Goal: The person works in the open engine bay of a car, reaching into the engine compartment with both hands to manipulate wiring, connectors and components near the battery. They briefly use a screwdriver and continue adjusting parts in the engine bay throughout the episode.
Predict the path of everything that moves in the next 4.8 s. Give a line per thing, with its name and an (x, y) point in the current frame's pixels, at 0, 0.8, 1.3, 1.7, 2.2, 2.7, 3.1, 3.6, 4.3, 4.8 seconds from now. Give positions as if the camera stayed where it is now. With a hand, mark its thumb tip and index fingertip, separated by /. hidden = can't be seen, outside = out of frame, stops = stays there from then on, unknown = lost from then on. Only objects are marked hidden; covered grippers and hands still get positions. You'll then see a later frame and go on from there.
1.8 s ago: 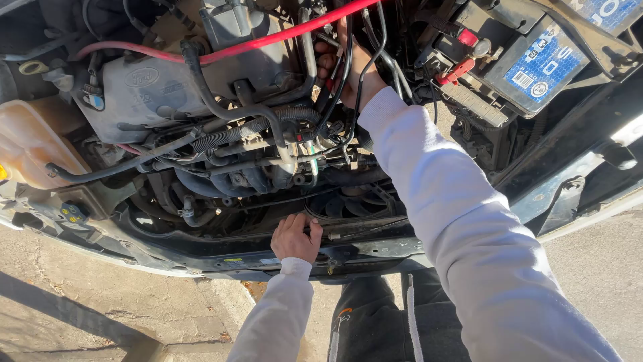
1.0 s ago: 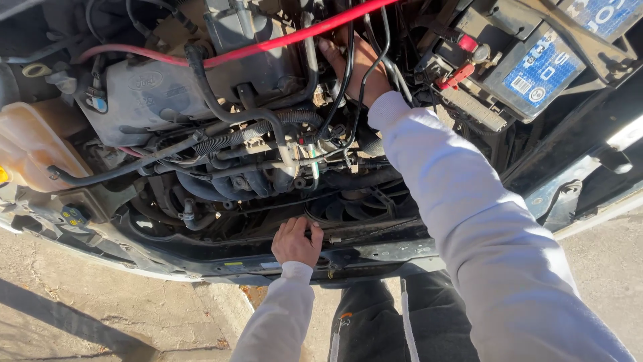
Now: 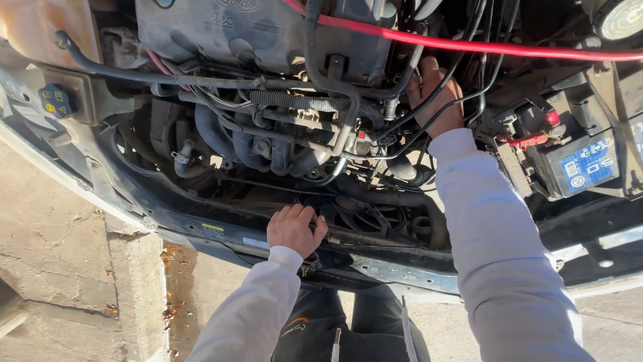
ratchet wrench with black handle: hidden hidden hidden (424, 121) (450, 230) (436, 231) (440, 233) stops
curved black rubber hose: (364, 93) (364, 93) (364, 93) (364, 93) (364, 93) (364, 93) (364, 93) (364, 93) (364, 93) (332, 95)
left hand: (320, 216)/(310, 224) (318, 216)/(308, 224) (320, 217)/(308, 226) (316, 216)/(306, 225) (319, 207)/(307, 215) outside/(404, 1) (373, 34)/(362, 16) (399, 33)/(367, 40) (420, 19)/(403, 18) (410, 80)/(398, 62)
right hand: (409, 74)/(422, 76) (413, 59)/(415, 63) (415, 67)/(414, 70) (449, 101)/(434, 105) (445, 235)/(454, 230) (434, 236)/(445, 237) (438, 236)/(449, 240) (436, 238)/(446, 239) (440, 237)/(452, 244) (439, 237)/(449, 243)

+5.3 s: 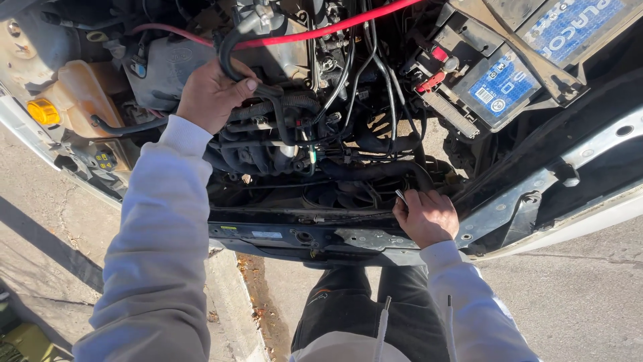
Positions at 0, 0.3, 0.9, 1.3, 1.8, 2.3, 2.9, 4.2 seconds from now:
ratchet wrench with black handle: (401, 196) (402, 195) (402, 197) (401, 197) (402, 196) (401, 198) (401, 195) (361, 264)
curved black rubber hose: (227, 58) (223, 79) (240, 55) (237, 51) (237, 72) (247, 77) (243, 85) (243, 85)
left hand: (254, 84)/(249, 79) (208, 71)/(220, 78) (215, 36)/(216, 39) (241, 65)/(224, 43) (231, 90)/(219, 76) (236, 94)/(220, 63) (245, 177)/(249, 183) (333, 248)/(338, 234)
right hand: (399, 198)/(411, 202) (402, 198)/(412, 200) (400, 198)/(411, 201) (401, 198)/(411, 200) (402, 198)/(412, 202) (401, 199)/(411, 202) (399, 197)/(410, 200) (361, 254)/(347, 250)

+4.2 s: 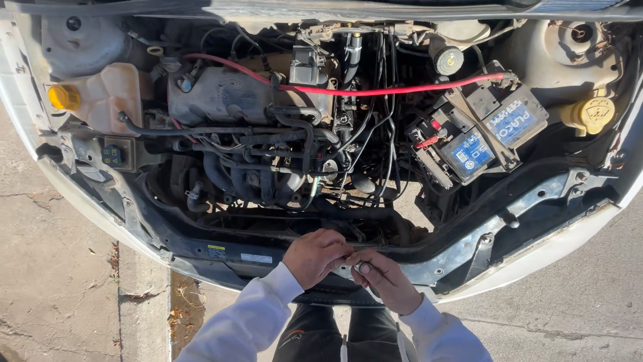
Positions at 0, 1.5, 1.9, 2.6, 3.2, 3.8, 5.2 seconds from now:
right hand: (366, 266)/(354, 263) (395, 247)/(389, 230) (395, 246)/(389, 231) (395, 248)/(390, 233) (395, 249)/(390, 234) (396, 251)/(391, 235) (394, 235)/(391, 224)

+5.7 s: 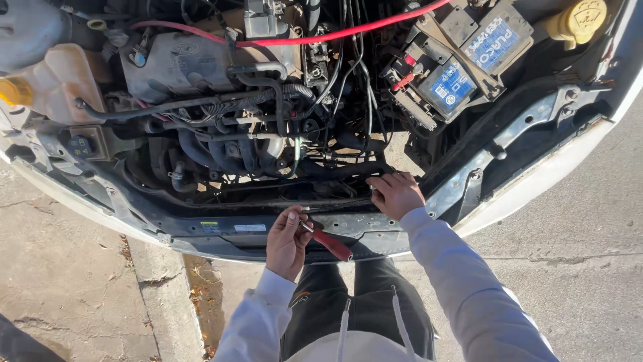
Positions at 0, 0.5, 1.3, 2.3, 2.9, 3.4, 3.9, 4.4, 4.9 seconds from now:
ratchet wrench with black handle: hidden (360, 265) (385, 310) (363, 319) (382, 170) (358, 100) (388, 182) (400, 295) (340, 337)
red-handled screwdriver: (328, 242) (333, 263) (331, 266) (333, 266) (368, 155) (352, 91) (372, 154) (364, 258) (325, 316)
left hand: (288, 212)/(296, 207) (291, 255)/(296, 250) (308, 294)/(302, 282) (320, 286)/(315, 272) (262, 194)/(255, 190) (256, 182)/(253, 190) (263, 181)/(259, 184) (292, 269)/(287, 263) (314, 320)/(314, 311)
right hand: (377, 189)/(371, 179) (346, 276)/(337, 257) (390, 286)/(357, 272) (358, 275)/(340, 269) (366, 168)/(375, 160) (348, 94)/(354, 86) (386, 165)/(391, 153) (396, 278)/(387, 260) (335, 331)/(330, 318)

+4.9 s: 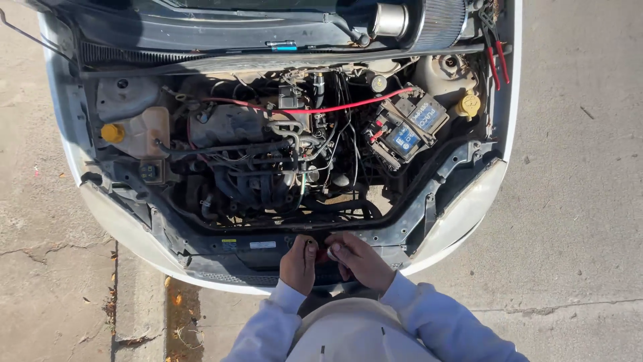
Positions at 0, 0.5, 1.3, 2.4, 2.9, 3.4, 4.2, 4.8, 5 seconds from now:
ratchet wrench with black handle: (337, 255) (348, 247) (351, 265) (366, 233) (378, 253) (350, 168) (329, 134) (328, 137) (332, 139)
red-handled screwdriver: (321, 255) (308, 255) hidden (283, 199) (178, 30) hidden hidden hidden hidden
left hand: (314, 241)/(314, 241) (301, 243)/(299, 241) (332, 255)/(326, 246) (289, 206)/(288, 190) (169, 30)/(170, 21) (222, 131)/(222, 132) (267, 205)/(261, 212) stops
right hand: (332, 247)/(327, 244) (348, 234)/(337, 236) (342, 238)/(337, 243) (362, 218)/(357, 214) (375, 235)/(366, 237) (347, 158)/(343, 155) (332, 135)/(330, 131) (332, 133)/(328, 132) (335, 148)/(329, 145)

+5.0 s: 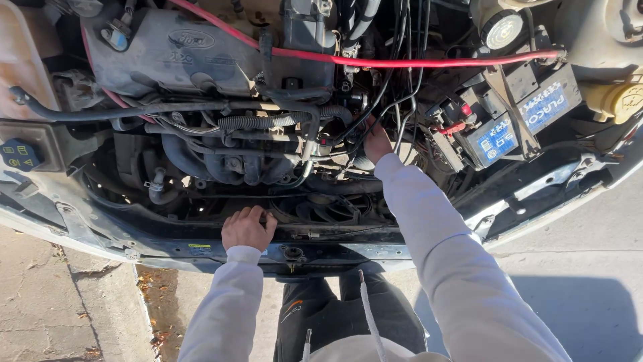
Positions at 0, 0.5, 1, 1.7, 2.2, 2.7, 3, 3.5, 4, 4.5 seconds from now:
ratchet wrench with black handle: (363, 109) (364, 120) (364, 115) (377, 116) (379, 113) (379, 122) (378, 117) (374, 111) (371, 117) (368, 118)
right hand: (364, 122)/(357, 115) (361, 134)/(357, 114) (364, 131)/(360, 115) (377, 125)/(372, 126) (374, 129)/(374, 114) (379, 119)/(375, 122) (372, 130)/(370, 126) (372, 127)/(373, 116) (365, 128)/(362, 119) (367, 121)/(367, 110)

